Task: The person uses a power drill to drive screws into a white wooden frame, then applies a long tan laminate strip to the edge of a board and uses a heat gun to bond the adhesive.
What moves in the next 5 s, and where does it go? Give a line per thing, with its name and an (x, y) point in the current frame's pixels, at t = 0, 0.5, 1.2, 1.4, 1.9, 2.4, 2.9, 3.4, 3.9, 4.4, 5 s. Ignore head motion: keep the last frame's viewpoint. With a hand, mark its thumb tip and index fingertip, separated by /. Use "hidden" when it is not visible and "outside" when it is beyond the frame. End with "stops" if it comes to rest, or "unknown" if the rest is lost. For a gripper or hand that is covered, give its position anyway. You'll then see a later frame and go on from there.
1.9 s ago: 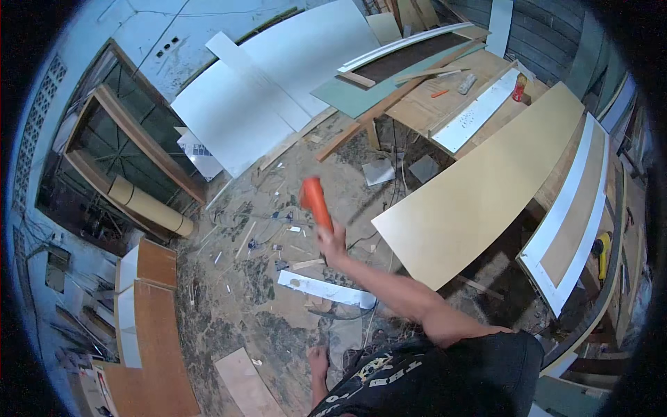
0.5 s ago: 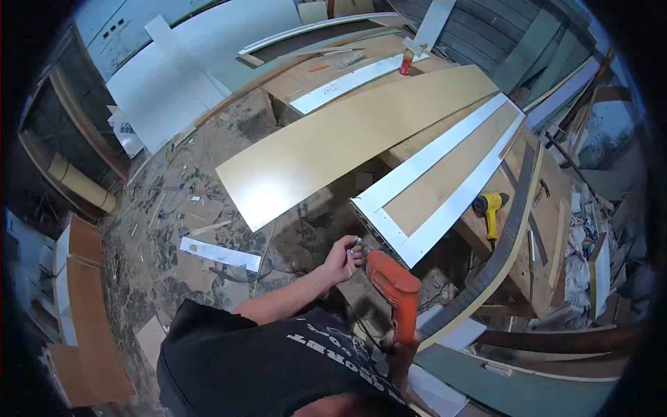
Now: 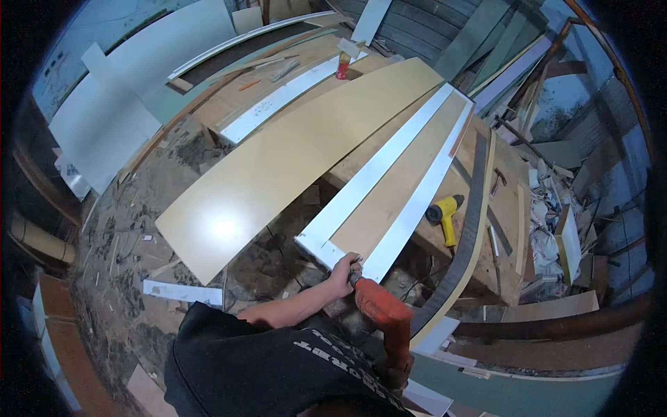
orange power drill: (384, 310) (399, 293) (407, 301) (416, 304) (423, 306) (432, 305) (417, 288) (405, 280) (404, 279) (403, 285) (400, 286)
small bunch of metal screws: hidden hidden (353, 227) (370, 246) (382, 253) hidden hidden hidden hidden hidden hidden
left hand: (358, 253)/(352, 261) (355, 224)/(354, 233) (351, 215)/(354, 219) (368, 232)/(372, 235) (378, 238)/(383, 241) (373, 268)/(380, 272) (365, 287)/(373, 291) (366, 285)/(372, 289) (325, 278)/(325, 287) (345, 260)/(321, 266) (345, 261)/(321, 259)
right hand: (380, 307)/(379, 294) (394, 306)/(395, 296) (401, 330)/(404, 322) (410, 335)/(414, 327) (422, 340)/(427, 333) (444, 319)/(445, 310) (437, 300)/(430, 277) (429, 289)/(416, 266) (430, 287)/(414, 264) (434, 297)/(413, 267) (433, 296)/(410, 267)

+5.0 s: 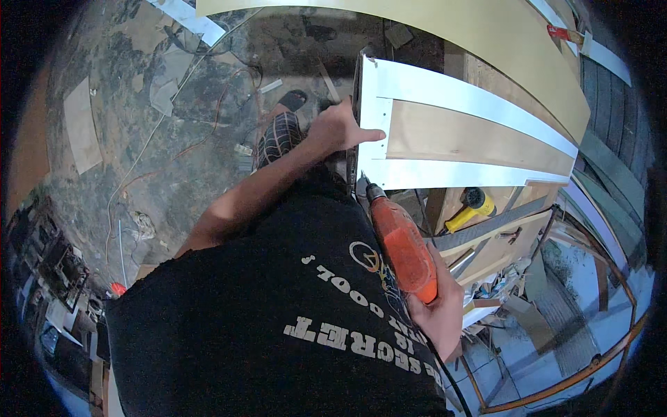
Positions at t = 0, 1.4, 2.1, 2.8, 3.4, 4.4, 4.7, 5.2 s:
left hand: (379, 136)/(357, 103) (365, 85)/(372, 57) (378, 125)/(361, 116) (377, 125)/(365, 119) (383, 126)/(370, 123) (375, 127)/(361, 122) (378, 128)/(360, 125) (374, 124)/(359, 117)
right hand: (411, 292)/(432, 245) (402, 291)/(421, 255) (398, 292)/(418, 256) (396, 286)/(417, 255) (398, 285)/(420, 255) (400, 285)/(420, 251) (402, 285)/(420, 249) (401, 281)/(417, 243)

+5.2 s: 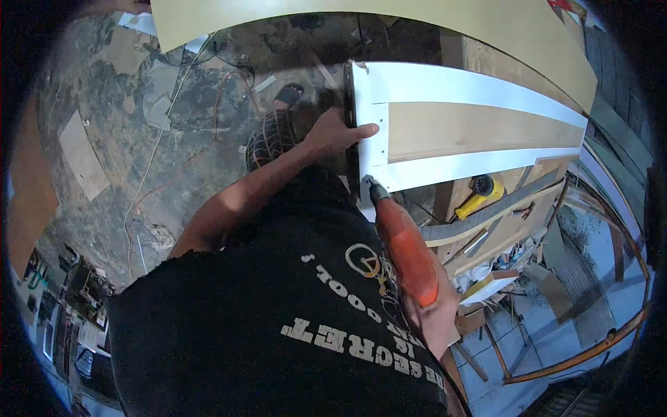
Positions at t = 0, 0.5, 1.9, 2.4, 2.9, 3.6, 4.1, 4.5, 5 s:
orange power drill: (405, 247) (409, 254) (408, 249) (404, 247) (395, 245) (393, 239) stops
white wooden frame with tan panel: (466, 127) (466, 127) (466, 127) (466, 127) (465, 125) (469, 127) (470, 129) (471, 130) (488, 130)
left hand: (372, 126)/(356, 116) (377, 131)/(357, 125) (375, 131)/(362, 124) (376, 129)/(362, 122) (374, 129)/(364, 125) (379, 135)/(368, 133) (377, 135)/(371, 133) (376, 138)/(366, 135) (371, 125)/(358, 115)
right hand: (407, 291)/(422, 254) (414, 293)/(431, 260) (411, 295)/(433, 257) (407, 291)/(426, 254) (400, 291)/(425, 247) (397, 288)/(420, 238) (397, 281)/(418, 233) (405, 281)/(421, 232) (406, 290)/(422, 236)

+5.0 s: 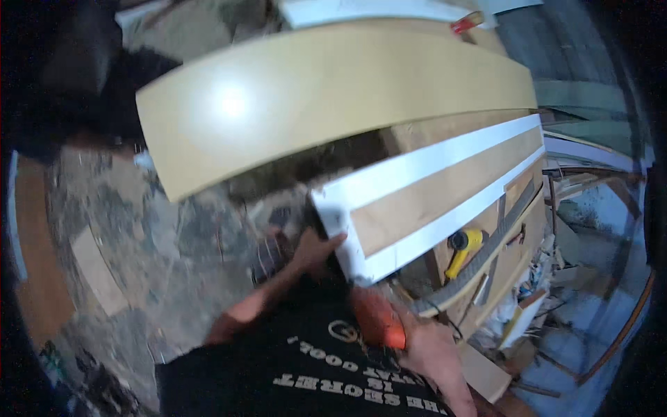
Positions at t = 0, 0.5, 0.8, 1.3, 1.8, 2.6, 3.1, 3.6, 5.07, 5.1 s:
orange power drill: (377, 316) (400, 314) (400, 314) (402, 313) (399, 315) (412, 306) (400, 306) (408, 302) stops
white wooden frame with tan panel: (443, 195) (456, 188) (440, 196) stops
left hand: (343, 235)/(334, 229) (362, 236)/(350, 223) (361, 232)/(354, 224) (330, 225)/(322, 229) (430, 137)/(427, 134) (354, 276)/(376, 258) (362, 264)/(373, 256) (363, 265)/(373, 257) (367, 269)/(371, 261) (367, 270)/(371, 262)
right hand: (402, 353)/(401, 308) (413, 345)/(422, 309) (412, 348)/(420, 303) (405, 350)/(417, 299) (395, 345)/(416, 302) (414, 338)/(428, 302) (404, 336)/(417, 301) (408, 330)/(425, 298) (413, 325)/(422, 291) (414, 326)/(422, 291)

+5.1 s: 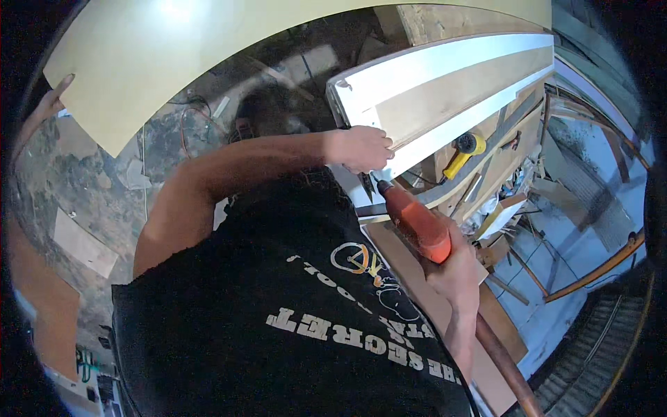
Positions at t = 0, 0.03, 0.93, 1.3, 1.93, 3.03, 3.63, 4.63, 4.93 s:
orange power drill: (417, 221) (417, 222) (418, 217) (414, 219) (431, 224) (367, 228) (340, 235) (338, 251) (350, 248)
single metal screw: hidden hidden hidden hidden hidden hidden hidden (413, 59) (370, 116)
left hand: (362, 170)/(366, 161) (362, 171)/(366, 161) (360, 169)/(365, 162) (359, 170)/(366, 162) (355, 160)/(366, 151) (432, 6)/outside (427, 12)/(430, 6) (387, 59)/(385, 56) (345, 110)/(352, 100)
right hand: (425, 252)/(435, 214) (425, 252)/(436, 213) (426, 248)/(433, 206) (423, 248)/(432, 211) (430, 256)/(449, 225) (360, 236)/(367, 235) (329, 245)/(334, 245) (320, 275)/(328, 272) (351, 273)/(357, 266)

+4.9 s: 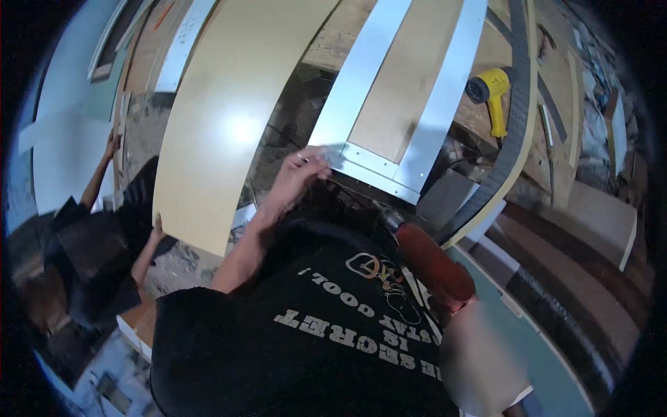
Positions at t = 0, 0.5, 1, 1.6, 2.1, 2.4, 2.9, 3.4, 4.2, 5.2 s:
orange power drill: (431, 265) (423, 232) (419, 230) (372, 216) (347, 192) (347, 183) (335, 172) (352, 162) (316, 167) (319, 160)
single metal screw: (325, 158) (329, 190) (329, 177) (336, 168) (337, 161) (333, 155) stops
left hand: (323, 162)/(329, 150) (326, 195)/(328, 187) (323, 181)/(327, 168) (333, 167)/(341, 163) (339, 161)/(344, 166) (333, 164)/(348, 164) (323, 160)/(327, 137) (333, 158)/(341, 141) (318, 204)/(295, 122) (334, 185)/(322, 137)
right hand: (439, 289)/(446, 280) (436, 260)/(442, 241) (430, 254)/(443, 232) (369, 258)/(401, 215) (356, 230)/(366, 173) (363, 221)/(359, 164) (357, 204)/(338, 147) (374, 197)/(357, 142) (346, 204)/(337, 148) (348, 197)/(333, 152)

